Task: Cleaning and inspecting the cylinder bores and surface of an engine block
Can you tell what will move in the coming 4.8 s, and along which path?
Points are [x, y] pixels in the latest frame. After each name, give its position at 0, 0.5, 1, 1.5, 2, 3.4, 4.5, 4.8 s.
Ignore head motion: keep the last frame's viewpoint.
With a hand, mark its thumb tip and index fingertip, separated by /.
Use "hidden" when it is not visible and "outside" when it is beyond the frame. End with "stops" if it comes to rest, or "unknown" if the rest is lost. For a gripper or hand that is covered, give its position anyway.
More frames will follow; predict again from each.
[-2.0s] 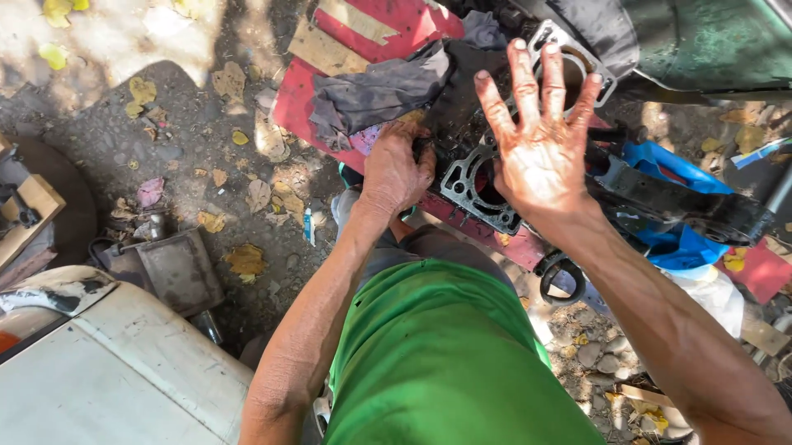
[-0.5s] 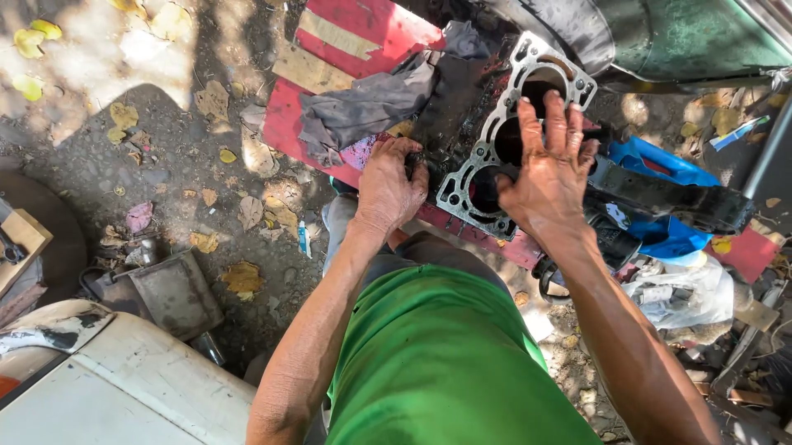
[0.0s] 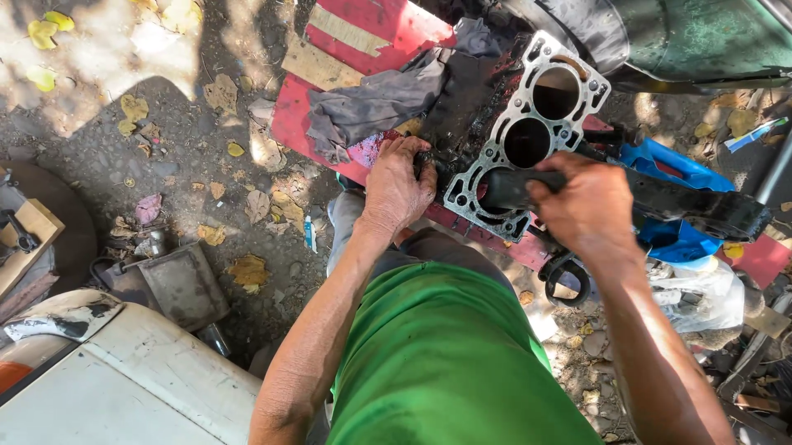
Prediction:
dark grey piece of sandpaper: [517, 188] [571, 157] [561, 191] [506, 199] [492, 193] hidden [489, 196] [494, 199]
right hand: [541, 187]/[546, 164] [596, 189]/[612, 176] [561, 206]/[564, 209] [505, 230]/[502, 211] [494, 220]/[490, 194] [524, 163]/[452, 180] [513, 268]/[518, 242] [506, 282]/[510, 247]

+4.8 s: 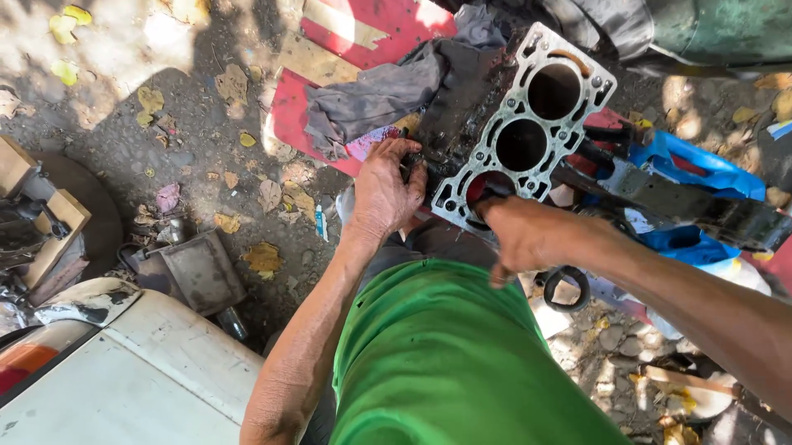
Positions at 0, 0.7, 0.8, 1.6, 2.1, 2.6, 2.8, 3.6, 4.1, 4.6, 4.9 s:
dark grey piece of sandpaper: [490, 198] [487, 188] [478, 189] [474, 205] [472, 214] [476, 215] [489, 224] [491, 202] [547, 162] hidden hidden
right hand: [499, 284]/[506, 247] [458, 204]/[461, 200] [465, 213]/[475, 206] [438, 233]/[463, 213] [484, 234]/[470, 207] [488, 277]/[484, 228] [516, 267]/[489, 222] [540, 233]/[511, 221] [561, 185]/[558, 176] [511, 113]/[489, 128] [531, 92]/[490, 125]

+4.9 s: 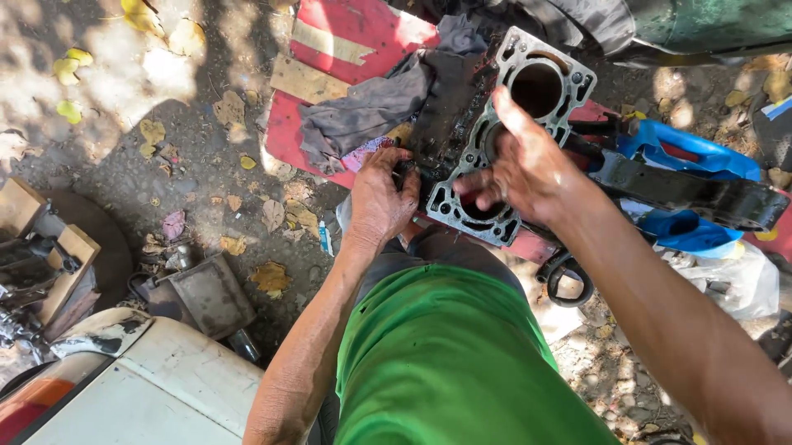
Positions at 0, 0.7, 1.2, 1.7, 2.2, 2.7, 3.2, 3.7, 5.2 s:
dark grey piece of sandpaper: hidden hidden [494, 150] [506, 131] [509, 125] hidden hidden hidden hidden
right hand: [514, 86]/[480, 122] [475, 163]/[518, 204] [510, 179]/[502, 160] [527, 105]/[520, 113] [599, 76]/[520, 98] [550, 70]/[493, 80] [487, 213]/[518, 172] [538, 207]/[562, 172] [524, 117]/[534, 68]

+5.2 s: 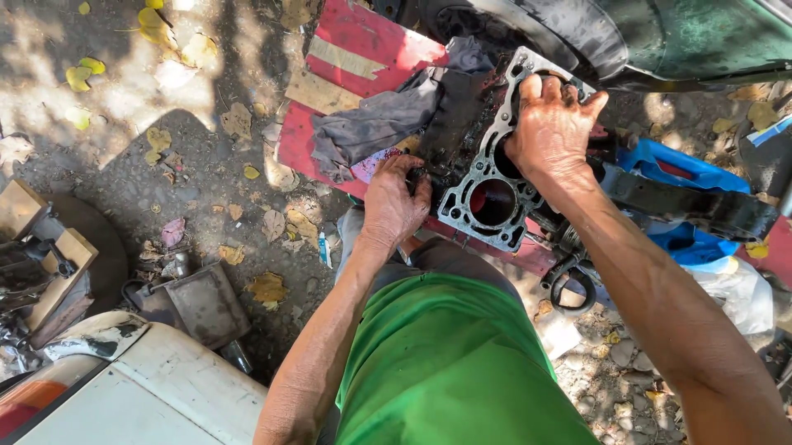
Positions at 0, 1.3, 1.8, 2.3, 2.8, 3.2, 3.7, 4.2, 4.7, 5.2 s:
dark grey piece of sandpaper: hidden hidden hidden [534, 129] [538, 141] [542, 152] [504, 160] [508, 180] [512, 203] [509, 202]
right hand: [525, 134]/[536, 89] [512, 122]/[490, 51] [514, 117]/[479, 53] [539, 130]/[566, 24] [535, 131]/[536, 46] [568, 156]/[570, 130] [563, 195]/[525, 165] [542, 192]/[556, 189] [517, 238]/[497, 172] [502, 248]/[512, 190]

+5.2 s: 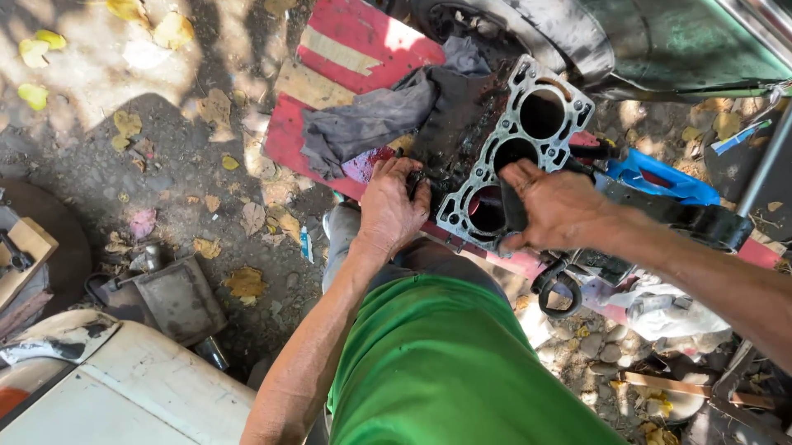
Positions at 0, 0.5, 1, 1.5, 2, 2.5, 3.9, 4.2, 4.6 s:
dark grey piece of sandpaper: [512, 204] [522, 182] [511, 172] [513, 163] [513, 164] hidden [585, 156] [500, 189] [523, 193]
left hand: [425, 188]/[421, 176] [423, 190]/[420, 180] [422, 192]/[421, 179] [420, 192]/[418, 175] [416, 195]/[416, 176] [414, 196]/[413, 184] [406, 201]/[404, 173] [401, 201]/[397, 169] [402, 198]/[407, 166]
right hand: [504, 250]/[515, 192] [542, 198]/[539, 206] [514, 185]/[509, 183] [569, 97]/[500, 148] [587, 114]/[495, 123] [511, 238]/[532, 204] [572, 165]/[587, 142] [478, 237]/[493, 184] [515, 211]/[542, 180]

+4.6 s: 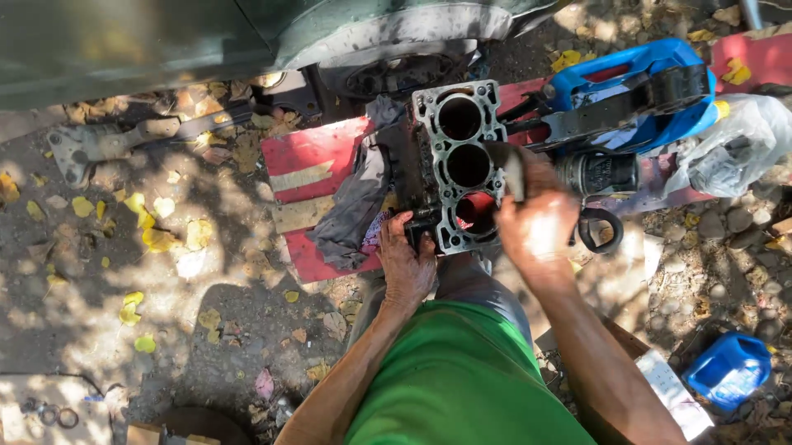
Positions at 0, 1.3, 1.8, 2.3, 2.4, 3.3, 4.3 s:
dark grey piece of sandpaper: [509, 169] [456, 138] [467, 134] [472, 134] [471, 130] hidden [459, 164]
right hand: [514, 186]/[514, 150] [505, 74]/[447, 123] [541, 77]/[461, 127] [528, 87]/[465, 99] [536, 91]/[461, 109] [426, 158]/[439, 177] [445, 208]/[473, 194]

